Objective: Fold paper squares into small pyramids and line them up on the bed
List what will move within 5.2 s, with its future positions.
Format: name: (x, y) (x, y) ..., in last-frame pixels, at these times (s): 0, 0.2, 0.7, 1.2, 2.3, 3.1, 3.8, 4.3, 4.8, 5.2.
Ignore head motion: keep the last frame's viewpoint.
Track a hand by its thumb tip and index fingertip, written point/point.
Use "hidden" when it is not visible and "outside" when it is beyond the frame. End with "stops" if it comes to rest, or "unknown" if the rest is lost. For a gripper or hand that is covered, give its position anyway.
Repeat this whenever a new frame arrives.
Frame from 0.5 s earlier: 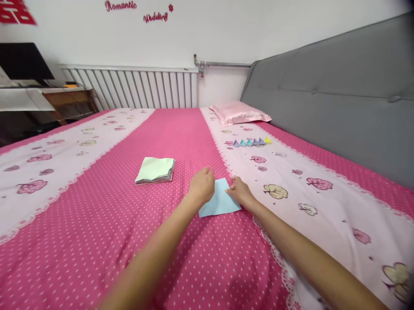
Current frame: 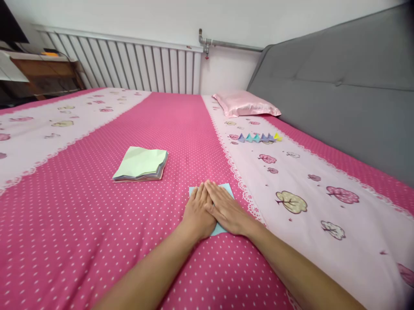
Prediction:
light blue paper square: (214, 208) (215, 209) (219, 207) (226, 184) (225, 195) (228, 189) (228, 174) (223, 173) (218, 173) (220, 173)
left hand: (216, 210)/(215, 189) (216, 208)/(206, 188) (193, 182)/(188, 186) (212, 178)/(211, 173) (211, 179)/(214, 179) (219, 179)/(222, 177) (214, 172)/(222, 173) (220, 175)/(221, 171) (204, 170)/(211, 167) (190, 166)/(198, 159)
right hand: (206, 207)/(204, 184) (213, 206)/(214, 185) (247, 198)/(234, 183) (245, 193)/(234, 177) (234, 197)/(230, 191) (237, 192)/(232, 188) (239, 181)/(237, 183) (234, 183)/(233, 177) (233, 182)/(232, 176) (233, 181)/(233, 182)

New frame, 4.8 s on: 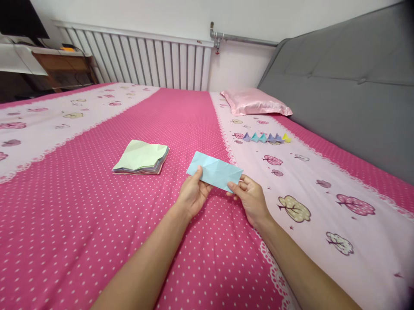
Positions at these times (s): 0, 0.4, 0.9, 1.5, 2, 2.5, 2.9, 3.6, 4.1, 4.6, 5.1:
light blue paper square: (215, 171) (216, 172) (210, 177) (216, 194) (218, 189) (224, 176) (223, 176) (227, 191) (224, 193) (225, 190) (228, 190)
left hand: (201, 167)/(209, 165) (187, 162)/(196, 156) (208, 169)/(209, 168) (219, 184)/(221, 181) (218, 182)/(223, 183) (228, 186)/(235, 183) (227, 185)/(233, 186) (227, 182)/(228, 194) (227, 185)/(228, 185) (222, 178)/(226, 184) (229, 189)/(229, 191)
right hand: (230, 182)/(230, 176) (231, 181)/(230, 182) (223, 193)/(220, 186) (226, 194)/(219, 193) (225, 194)/(220, 188) (229, 184)/(225, 187) (229, 184)/(235, 183) (234, 181)/(234, 181) (230, 185)/(229, 184) (235, 180)/(233, 181) (237, 177)/(235, 177)

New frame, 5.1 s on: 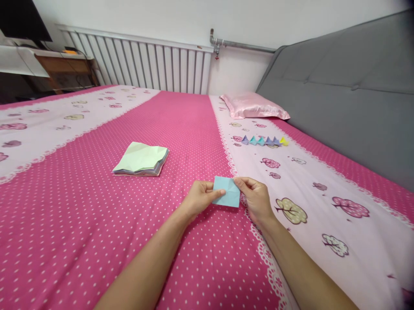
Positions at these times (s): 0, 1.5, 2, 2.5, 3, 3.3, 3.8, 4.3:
light blue paper square: (226, 192) (223, 178) (222, 178) (227, 184) (214, 179) (212, 177) (216, 175) (217, 173)
left hand: (228, 191)/(227, 193) (222, 183)/(227, 182) (221, 183)/(226, 181) (228, 195)/(225, 172) (211, 176)/(218, 173) (208, 173)/(217, 171) (219, 181)/(226, 179) (223, 185)/(225, 185)
right hand: (236, 180)/(234, 180) (231, 184)/(236, 166) (233, 183)/(235, 167) (230, 188)/(226, 185) (232, 188)/(224, 185) (228, 190)/(222, 185) (227, 186)/(231, 185) (230, 184)/(235, 177)

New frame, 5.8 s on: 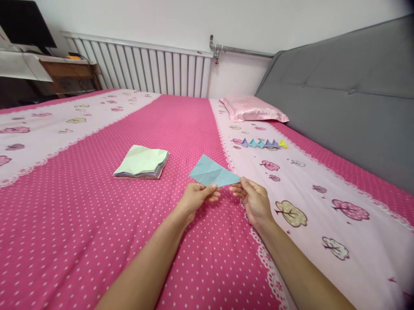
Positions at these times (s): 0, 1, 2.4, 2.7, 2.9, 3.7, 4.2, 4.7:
light blue paper square: (212, 173) (222, 178) (221, 176) (224, 177) (223, 176) (221, 182) (219, 178) (211, 169)
left hand: (220, 185)/(219, 192) (209, 178)/(214, 167) (224, 190)/(222, 178) (224, 188)/(220, 173) (224, 188)/(209, 165) (226, 192)/(223, 194) (223, 188)/(220, 191) (206, 173)/(205, 176)
right hand: (241, 178)/(236, 183) (232, 188)/(244, 165) (230, 187)/(231, 190) (231, 187)/(240, 188) (236, 182)/(248, 179) (231, 187)/(231, 188) (245, 181)/(243, 182) (227, 196)/(225, 198)

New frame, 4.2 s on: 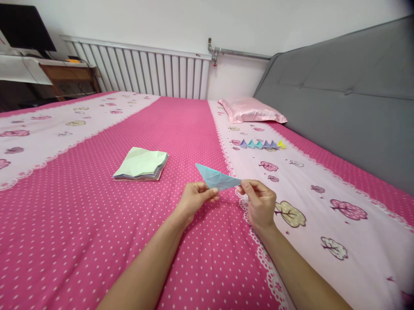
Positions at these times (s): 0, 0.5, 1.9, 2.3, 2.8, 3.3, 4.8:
light blue paper square: (217, 179) (210, 171) (225, 185) (236, 195) (234, 199) (224, 199) (216, 206)
left hand: (222, 189)/(219, 193) (205, 175)/(204, 178) (216, 182)/(216, 188) (227, 191)/(228, 200) (241, 205)/(236, 186) (223, 197)/(224, 178) (217, 207)/(212, 193)
right hand: (243, 182)/(241, 184) (226, 198)/(224, 199) (229, 191)/(233, 174) (226, 194)/(230, 178) (232, 195)/(228, 184) (227, 194)/(219, 185) (221, 204)/(215, 193)

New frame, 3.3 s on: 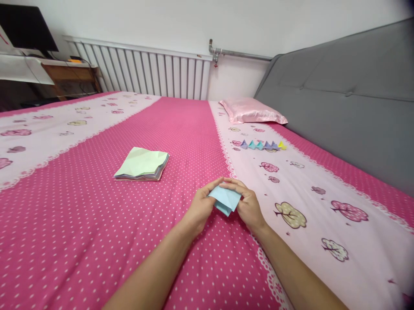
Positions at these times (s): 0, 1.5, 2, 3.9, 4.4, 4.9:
light blue paper square: (225, 199) (217, 207) stops
left hand: (223, 198)/(225, 178) (218, 207)/(212, 193) (207, 207)/(205, 204) unknown
right hand: (227, 194)/(220, 185) (222, 204)/(216, 193) (232, 208)/(226, 209) (226, 205)/(221, 200) (224, 200)/(228, 203) (220, 202)/(220, 198)

